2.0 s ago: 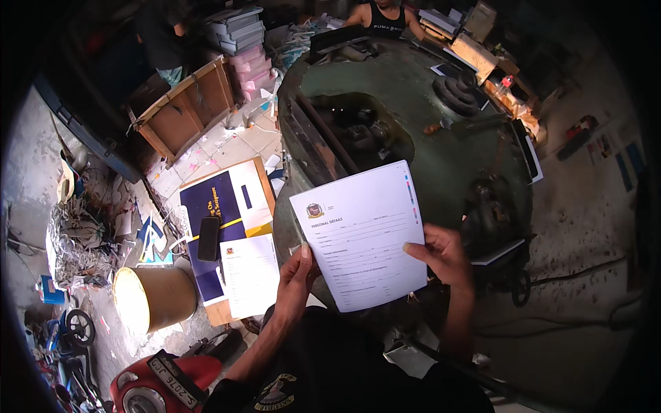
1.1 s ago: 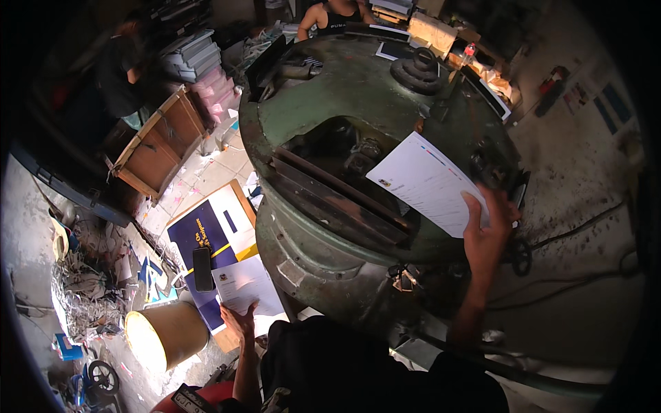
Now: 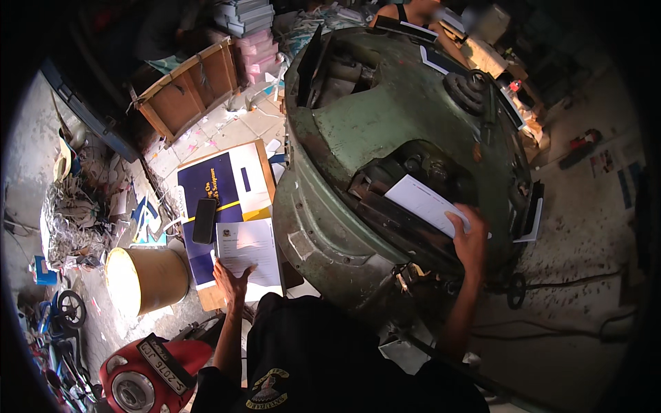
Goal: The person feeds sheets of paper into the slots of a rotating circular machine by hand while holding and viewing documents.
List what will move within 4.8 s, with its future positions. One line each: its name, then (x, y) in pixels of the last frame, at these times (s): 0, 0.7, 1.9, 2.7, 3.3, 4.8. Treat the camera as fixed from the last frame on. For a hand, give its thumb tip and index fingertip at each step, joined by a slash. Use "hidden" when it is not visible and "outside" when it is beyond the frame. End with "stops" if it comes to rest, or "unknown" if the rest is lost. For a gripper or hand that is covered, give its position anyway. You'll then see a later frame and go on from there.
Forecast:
white printed paper booklet: (429, 204) (457, 230) hidden hidden hidden (556, 197)
white printed paper booklet: (249, 257) (249, 257) (401, 221) (500, 217) (490, 221) (463, 239)
left hand: (253, 267)/(221, 259) (254, 267)/(223, 261) (347, 226)/(351, 228) (218, 242)/(196, 225) (216, 241)/(198, 223) (254, 257)/(221, 242)
right hand: (455, 215)/(457, 207) (477, 236)/(485, 227) (438, 254)/(443, 219) (530, 244)/(542, 240) (522, 231)/(529, 228) (491, 248)/(496, 240)

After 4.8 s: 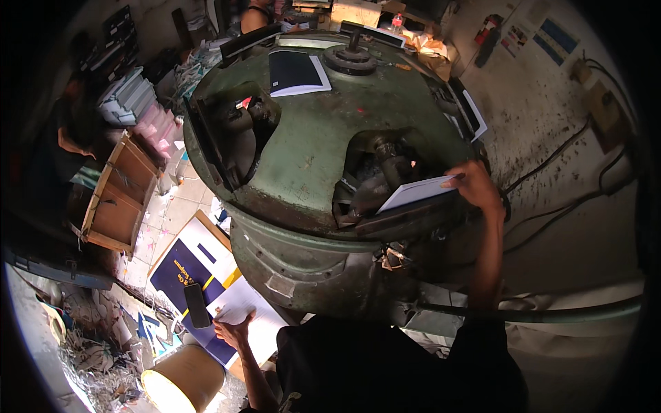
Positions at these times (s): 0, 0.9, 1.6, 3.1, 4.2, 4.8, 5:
white printed paper booklet: (418, 192) (430, 200) (500, 105) stops
white printed paper booklet: (248, 318) (240, 320) (330, 230) (417, 174) (431, 188) (468, 187) (468, 187)
white printed paper booklet: hidden hidden (248, 320) (248, 320) (248, 320) (248, 316) (225, 307)
left hand: (254, 313)/(220, 318) (206, 316)/(206, 315) (256, 285)/(253, 273) (269, 322)/(222, 332) (266, 324)/(226, 330) (223, 320)/(221, 324) (202, 327)/(208, 326)
right hand: (449, 184)/(449, 174) (444, 193)/(445, 178) (371, 218)/(372, 207) (426, 164)/(428, 156) (440, 184)/(442, 178) (429, 188)/(432, 181) (387, 199)/(391, 192)

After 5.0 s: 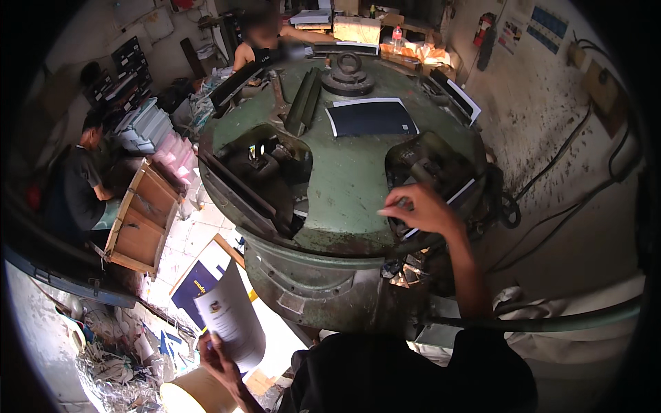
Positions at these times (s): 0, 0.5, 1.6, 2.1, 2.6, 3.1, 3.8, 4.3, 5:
white printed paper booklet: (233, 318) (304, 257) (401, 181) (399, 186) (396, 200) (412, 206) (414, 220) stops
white printed paper booklet: (275, 341) (275, 341) (275, 341) (275, 341) (275, 341) (275, 341) (260, 331) (210, 302) (418, 184)
left hand: (213, 336)/(220, 336) (259, 298)/(268, 296) (284, 340)/(243, 351) (272, 341)/(232, 349) (271, 342)/(234, 350) (270, 342)/(239, 349) (241, 339)/(242, 347) (205, 334)/(213, 329) (278, 336)/(239, 347)
right hand: (384, 216)/(389, 209) (365, 255)/(343, 233) (428, 173)/(430, 160) (423, 175)/(425, 163) (417, 189)/(417, 179) (434, 198)/(431, 186) (434, 195)/(435, 189) (366, 255)/(356, 221) (430, 181)/(434, 167)

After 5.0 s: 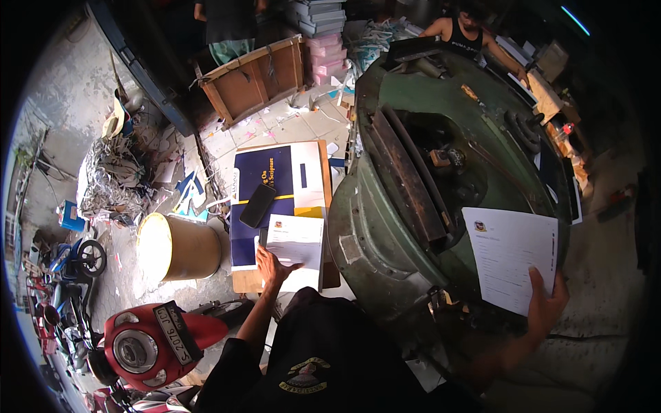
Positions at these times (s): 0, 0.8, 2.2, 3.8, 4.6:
white printed paper booklet: (511, 258) (518, 251) (498, 258) (600, 288) (600, 288)
white printed paper booklet: (293, 251) (293, 251) (293, 251) (446, 227) (499, 235)
left hand: (301, 261)/(261, 242) (294, 267)/(261, 251) (292, 266)/(255, 241) (370, 241)/(362, 215) (297, 269)/(261, 245)
right hand: (535, 269)/(542, 263) (542, 270)/(548, 269) (503, 265)/(512, 258) (492, 264)/(496, 253) (533, 264)/(537, 260)

